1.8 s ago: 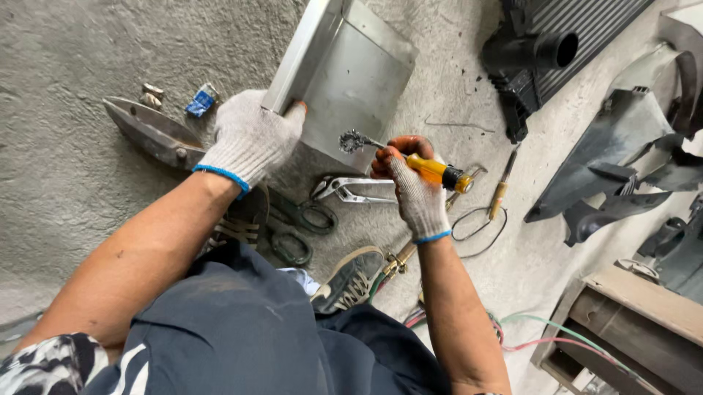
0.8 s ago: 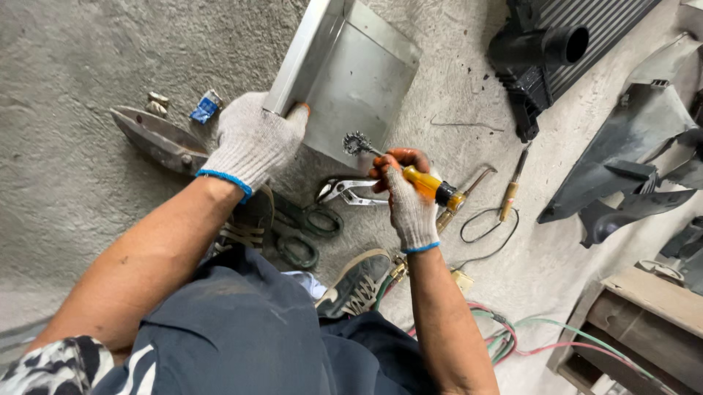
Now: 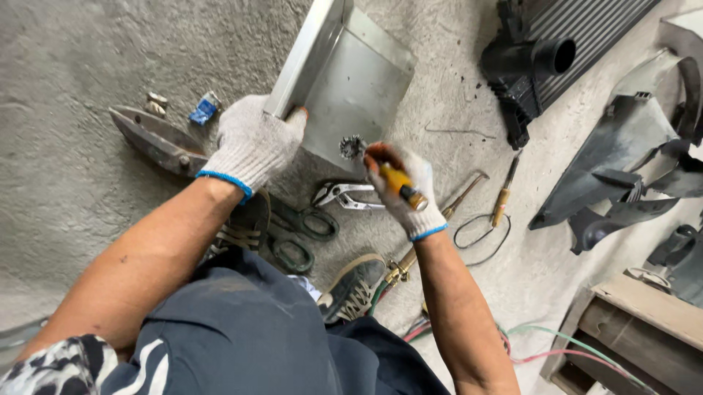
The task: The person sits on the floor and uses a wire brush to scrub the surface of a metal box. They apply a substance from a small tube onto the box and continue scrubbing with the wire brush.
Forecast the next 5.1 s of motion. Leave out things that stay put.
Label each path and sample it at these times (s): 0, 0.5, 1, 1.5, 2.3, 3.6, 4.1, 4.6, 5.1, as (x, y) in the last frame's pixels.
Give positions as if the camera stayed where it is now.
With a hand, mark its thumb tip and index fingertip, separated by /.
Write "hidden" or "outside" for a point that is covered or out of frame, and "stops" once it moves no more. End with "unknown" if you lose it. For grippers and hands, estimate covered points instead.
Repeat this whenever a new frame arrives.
bent sheet-metal box: (344, 83) (345, 78) (345, 81) (333, 129) (290, 110) (325, 17) (340, 33) (329, 15) (326, 34)
yellow-handled screwdriver: (393, 177) (390, 168) (401, 167) (354, 213) (356, 210) (390, 169) (395, 179) (406, 166) (409, 181)
left hand: (306, 107)/(289, 115) (307, 108)/(290, 117) (306, 110)/(291, 118) (381, 99)/(368, 78) (350, 106)/(359, 64) (296, 73)/(297, 71) (274, 108)/(302, 75) (297, 69)/(305, 70) (299, 86)/(303, 80)
right hand: (367, 161)/(372, 151) (368, 159)/(368, 148) (372, 154)/(372, 149) (336, 204)/(339, 195) (341, 201)/(348, 183) (386, 181)/(388, 148) (391, 184)/(387, 160) (408, 186)/(405, 161) (400, 185)/(408, 163)

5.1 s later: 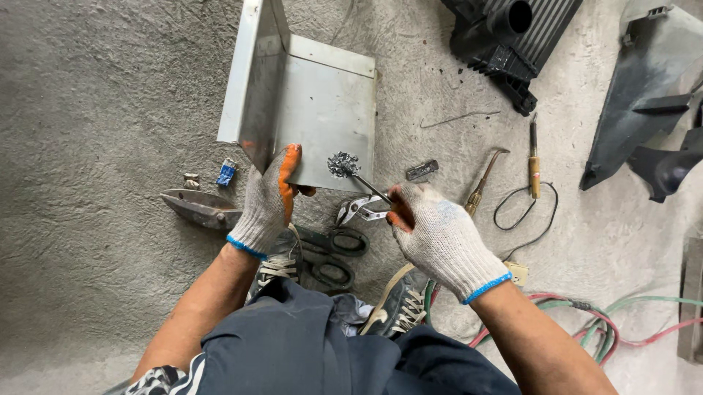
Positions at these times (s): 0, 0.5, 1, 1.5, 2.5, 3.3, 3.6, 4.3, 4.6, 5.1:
bent sheet-metal box: (301, 105) (308, 114) (300, 123) (300, 126) (295, 127) stops
yellow-handled screwdriver: (395, 205) (397, 202) (377, 218) (370, 218) (380, 208) (388, 214) (388, 203) (381, 208) (376, 219) (379, 203)
left hand: (292, 154)/(298, 144) (291, 154)/(311, 156) (293, 151)/(296, 163) (292, 151)/(296, 169) (290, 156)/(288, 170) (288, 155)/(282, 168) (289, 158)/(284, 170) (289, 163)/(284, 175) (287, 163)/(289, 179) (286, 160)/(277, 172)
right hand: (387, 212)/(392, 189) (401, 214)/(395, 191) (379, 227)/(373, 206) (372, 229)/(365, 206) (373, 232)/(390, 209) (388, 221)/(384, 215) (394, 204)/(388, 206) (380, 220)/(393, 213) (376, 230)/(383, 222) (384, 218)/(389, 211)

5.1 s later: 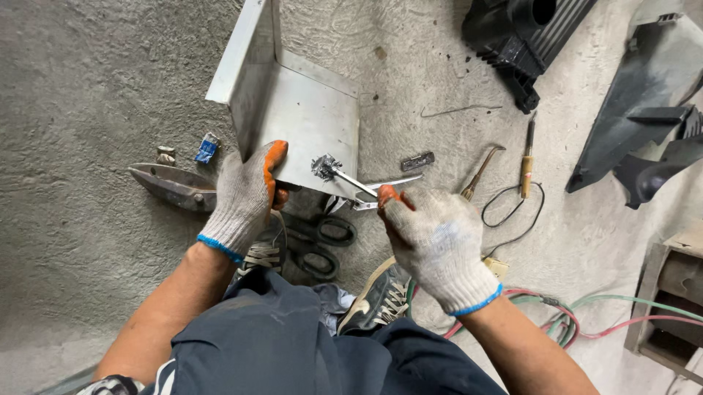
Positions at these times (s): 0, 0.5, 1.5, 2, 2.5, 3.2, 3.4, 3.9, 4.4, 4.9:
yellow-handled screwdriver: (380, 199) (384, 202) (386, 185) (388, 182) (365, 210) (377, 205) (365, 207) (375, 204) (385, 199) (382, 198)
left hand: (278, 142)/(266, 153) (279, 143)/(263, 154) (278, 145)/(269, 155) (280, 144)/(265, 154) (279, 143)/(281, 154) (281, 144)/(274, 156) (279, 144)/(269, 156) (276, 148)/(273, 157) stops
right hand: (384, 216)/(390, 208) (383, 218)/(397, 211) (385, 204)/(392, 186) (391, 195)/(398, 182) (363, 223)/(373, 216) (373, 216)/(373, 195) (370, 221)/(368, 201) (382, 213)/(381, 198) (382, 212)/(392, 181) (398, 219)/(385, 189)

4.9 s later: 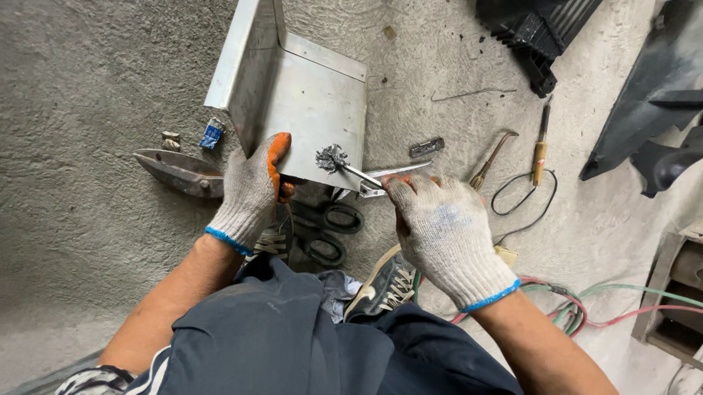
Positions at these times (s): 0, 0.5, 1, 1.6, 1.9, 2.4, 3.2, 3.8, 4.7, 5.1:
yellow-handled screwdriver: (387, 190) (376, 199) (370, 193) (376, 196) (384, 192) (387, 186) (376, 194) (386, 200) (383, 174) (380, 177)
left hand: (281, 134)/(279, 143) (282, 136)/(269, 147) (283, 139)/(288, 153) (280, 139)/(285, 154) (280, 139)/(275, 153) (281, 137)/(272, 150) (278, 137)/(284, 145) (278, 133)/(278, 152) (281, 134)/(280, 143) (279, 133)/(280, 146)
right hand: (403, 212)/(390, 180) (404, 236)/(378, 200) (382, 212)/(367, 191) (398, 227)/(372, 195) (388, 207)/(379, 183) (383, 200)/(380, 178) (380, 207)/(376, 185) (390, 206)/(386, 198) (388, 194)/(380, 167) (399, 190)/(386, 178)

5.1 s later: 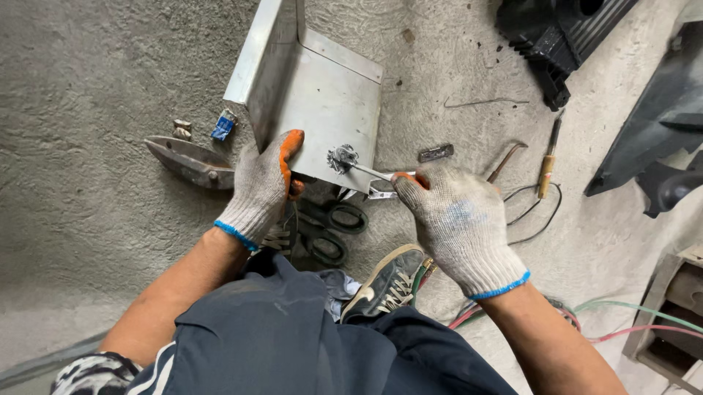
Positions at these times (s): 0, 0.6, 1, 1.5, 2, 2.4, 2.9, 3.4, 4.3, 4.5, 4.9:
yellow-handled screwdriver: (395, 181) (397, 183) (385, 194) (365, 204) (384, 193) (370, 199) (377, 200) (394, 182) (392, 194) (391, 201) (395, 195)
left hand: (295, 132)/(295, 145) (292, 133)/(296, 144) (293, 131)/(296, 141) (297, 131)/(296, 143) (297, 130)/(291, 146) (298, 129)/(288, 144) (295, 127)/(284, 140) (295, 128)/(280, 141) (294, 133)/(290, 147) stops
right hand: (414, 196)/(401, 183) (398, 202)/(398, 178) (382, 210)/(389, 199) (363, 238)/(363, 207) (383, 205)/(386, 187) (371, 220)/(376, 196) (385, 209)/(375, 201) (403, 197)/(400, 175) (397, 211)/(392, 191) (388, 213)/(390, 190) (395, 196)/(396, 185)

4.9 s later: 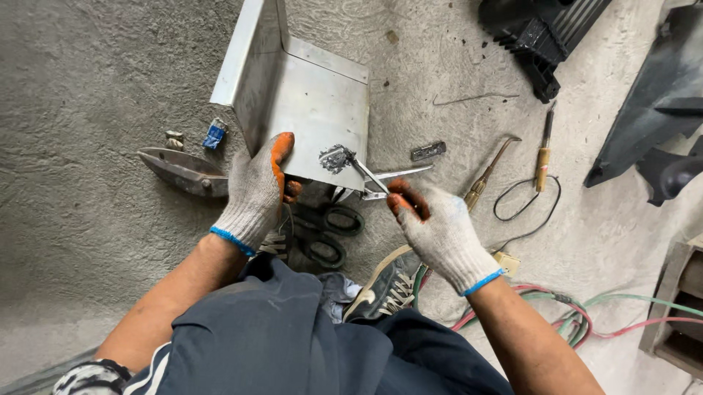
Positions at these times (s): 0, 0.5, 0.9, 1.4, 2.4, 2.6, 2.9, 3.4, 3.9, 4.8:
bent sheet-metal box: (294, 99) (297, 98) (295, 100) (298, 98) (293, 93) (293, 94) (292, 95) (296, 93) (289, 90) (294, 77)
yellow-handled screwdriver: (391, 196) (364, 206) (385, 197) (395, 181) (397, 177) (396, 180) (391, 185) (362, 206) (378, 188) (478, 247)
left hand: (286, 133)/(288, 149) (289, 132)/(285, 145) (288, 135)/(281, 147) (289, 132)/(279, 147) (285, 128)/(284, 144) (283, 131)/(272, 145) (284, 131)/(278, 146) (286, 132)/(281, 141) (280, 128)/(278, 140) (274, 144)/(265, 128)
right hand: (391, 198)/(392, 186) (367, 215)/(361, 208) (384, 204)/(385, 195) (395, 192)/(404, 176) (396, 184)/(399, 173) (397, 184)/(398, 180) (389, 189)/(393, 176) (362, 227)/(370, 211) (376, 189)/(378, 192) (498, 240)/(464, 244)

